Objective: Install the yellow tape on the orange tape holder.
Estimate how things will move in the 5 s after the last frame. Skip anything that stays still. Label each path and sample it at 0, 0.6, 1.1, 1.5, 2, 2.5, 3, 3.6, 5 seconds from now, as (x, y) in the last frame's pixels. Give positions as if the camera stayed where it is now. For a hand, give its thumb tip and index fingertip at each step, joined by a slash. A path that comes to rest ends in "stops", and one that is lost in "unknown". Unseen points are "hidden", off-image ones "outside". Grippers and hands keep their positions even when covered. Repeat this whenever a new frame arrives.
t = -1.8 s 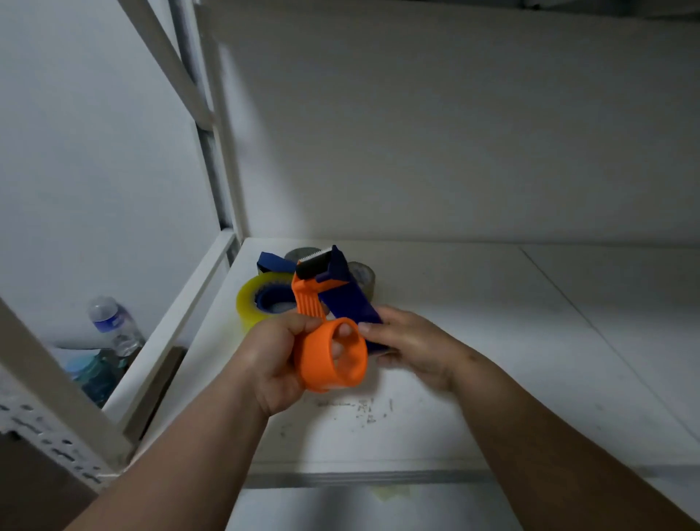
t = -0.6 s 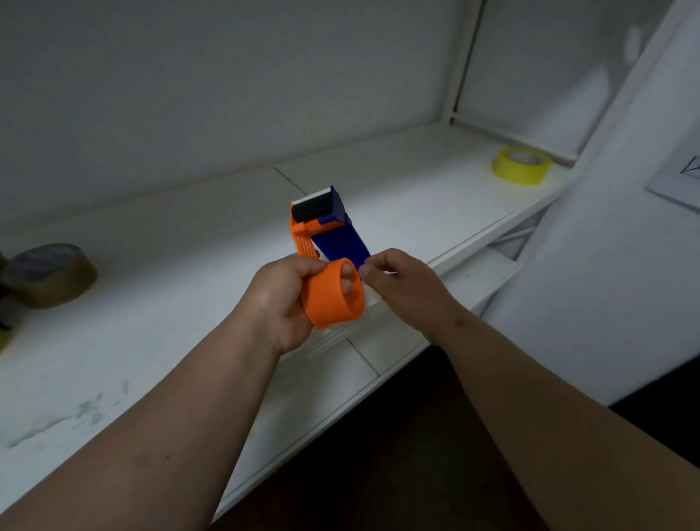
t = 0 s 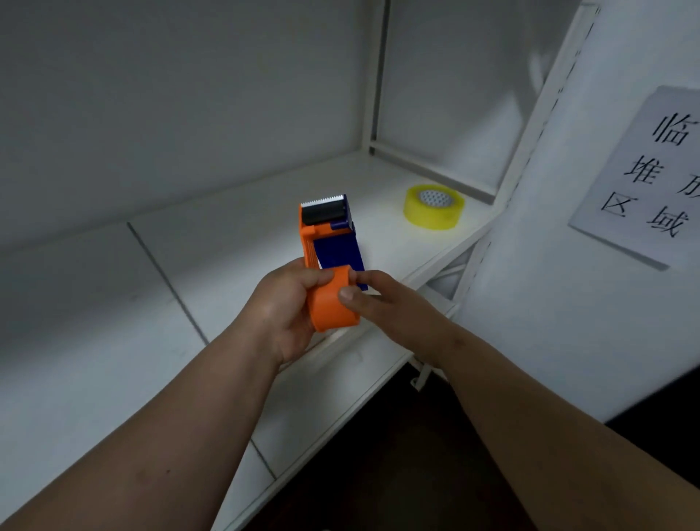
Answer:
orange and blue tape dispenser: (330, 265) (394, 195) (379, 194) (356, 185) (299, 188) (283, 203) (225, 221) outside outside
yellow tape roll: (433, 206) (433, 206) (425, 205) (400, 175) (336, 193) (317, 217) (269, 258) outside outside
left hand: (333, 276)/(339, 262) (397, 197)/(396, 199) (382, 196)/(379, 193) (359, 185)/(355, 184) (299, 194)/(312, 187) (289, 207)/(305, 205) (259, 227)/(262, 228) outside outside
right hand: (342, 284)/(348, 271) (407, 202)/(403, 191) (416, 220)/(415, 207) (404, 168)/(401, 168) (344, 192)/(336, 189) (329, 211)/(322, 216) (277, 264)/(278, 249) outside outside

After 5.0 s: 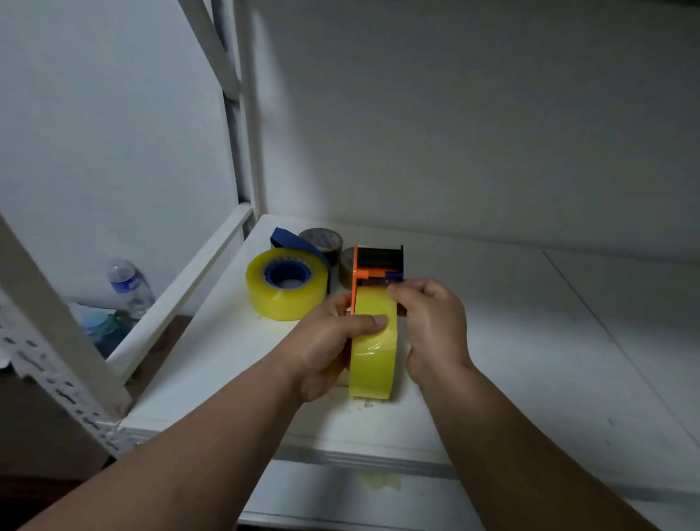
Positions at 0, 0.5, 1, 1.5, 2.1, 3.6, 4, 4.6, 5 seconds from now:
orange and blue tape dispenser: (372, 279) (395, 287) (391, 287) (379, 283) (378, 287) (368, 288) stops
yellow tape roll: (373, 343) (393, 353) (391, 355) (377, 350) (377, 353) (371, 355) (367, 354) (370, 350) (364, 347)
left hand: (388, 324)/(392, 305) (411, 331)/(412, 312) (410, 324)/(410, 311) (395, 317)/(393, 310) (397, 319)/(395, 310) (384, 298)/(380, 312) (379, 287)/(380, 306) (379, 283)/(382, 304) (403, 307)/(396, 310)
right hand: (391, 289)/(397, 293) (411, 296)/(414, 300) (409, 296)/(409, 300) (392, 286)/(401, 291) (397, 287)/(401, 291) (403, 263)/(418, 280) (380, 251)/(391, 263) (390, 237)/(390, 249) (373, 235)/(374, 244)

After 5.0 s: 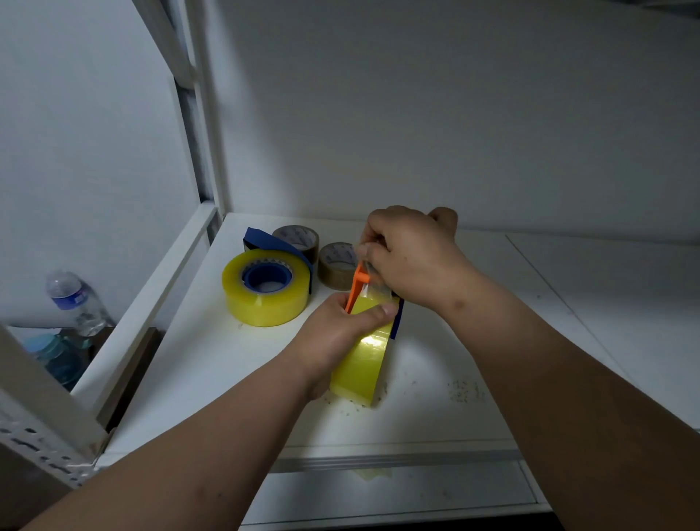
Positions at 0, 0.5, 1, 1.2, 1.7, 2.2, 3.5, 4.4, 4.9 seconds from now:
orange and blue tape dispenser: (362, 284) (375, 284) (366, 278) (374, 282) (364, 279) (365, 287) (380, 289) (377, 286) (389, 294)
left hand: (400, 305)/(390, 308) (403, 295)/(384, 302) (389, 282)/(376, 302) (394, 287)/(383, 308) (391, 283)/(378, 309) (379, 287)/(368, 310) (387, 287)/(383, 309) (387, 285)/(382, 313) (381, 315)/(385, 317)
right hand: (364, 233)/(364, 243) (379, 261)/(392, 252) (376, 247)/(385, 251) (385, 265)/(400, 257) (368, 253)/(377, 253) (365, 253)/(375, 258) (405, 247)/(412, 257) (391, 242)/(406, 253) (396, 243)/(410, 247)

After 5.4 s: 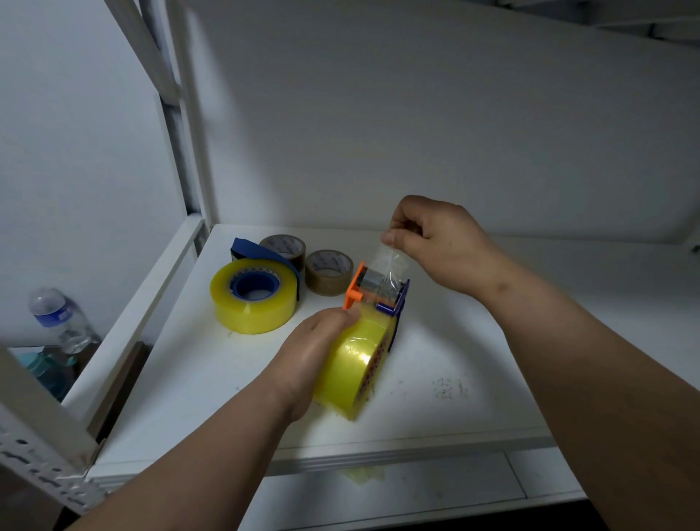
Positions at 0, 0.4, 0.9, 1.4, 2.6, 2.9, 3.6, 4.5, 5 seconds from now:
orange and blue tape dispenser: (373, 301) (368, 301) (366, 299) (366, 303) (354, 306) (343, 317) (328, 347) (336, 346) (330, 353)
yellow tape roll: (354, 361) (353, 366) (352, 361) (349, 362) (349, 358) (342, 365) (329, 384) (331, 382) (326, 387)
left hand: (362, 309)/(366, 314) (366, 305)/(370, 323) (362, 326)/(367, 317) (362, 304)/(363, 321) (349, 306)/(355, 307) (341, 325)/(343, 311) (326, 364)/(339, 344) (334, 369)/(349, 345) (330, 369)/(346, 352)
right hand: (382, 235)/(395, 238) (383, 217)/(394, 222) (380, 206)/(393, 212) (386, 193)/(398, 198) (386, 162)/(399, 170) (381, 187)/(394, 196) (336, 296)/(349, 308) (348, 307)/(344, 310) (322, 294)/(317, 283)

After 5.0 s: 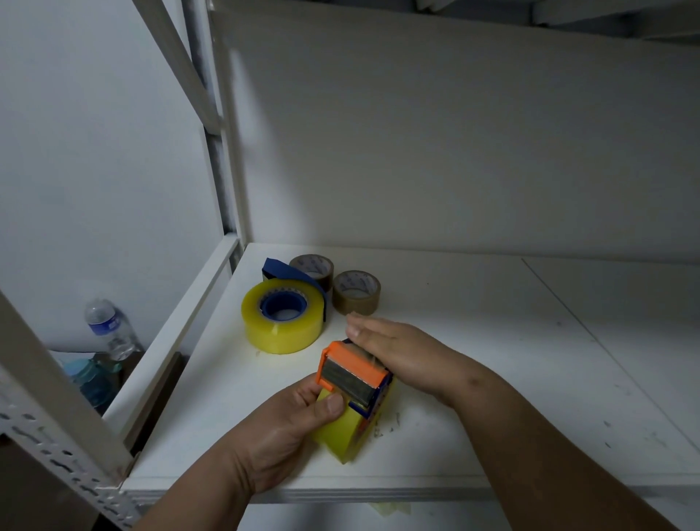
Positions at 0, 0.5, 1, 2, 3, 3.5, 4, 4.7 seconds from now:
orange and blue tape dispenser: (353, 381) (354, 381) (352, 384) (350, 382) (353, 374) (365, 346) (366, 321) (372, 343)
yellow tape roll: (349, 417) (347, 419) (345, 423) (344, 423) (347, 419) (359, 395) (367, 382) (376, 381)
left hand: (352, 401)/(370, 380) (351, 403)/(369, 382) (348, 410)/(367, 387) (345, 408)/(366, 387) (348, 400)/(367, 382) (361, 361)/(371, 367) (356, 352)/(374, 340) (383, 401)/(361, 335)
right hand: (347, 321)/(343, 307) (351, 320)/(345, 311) (354, 343)/(347, 345) (361, 329)/(351, 339) (377, 322)/(362, 330) (397, 318)/(376, 316) (374, 374)/(384, 327) (386, 358)/(402, 348)

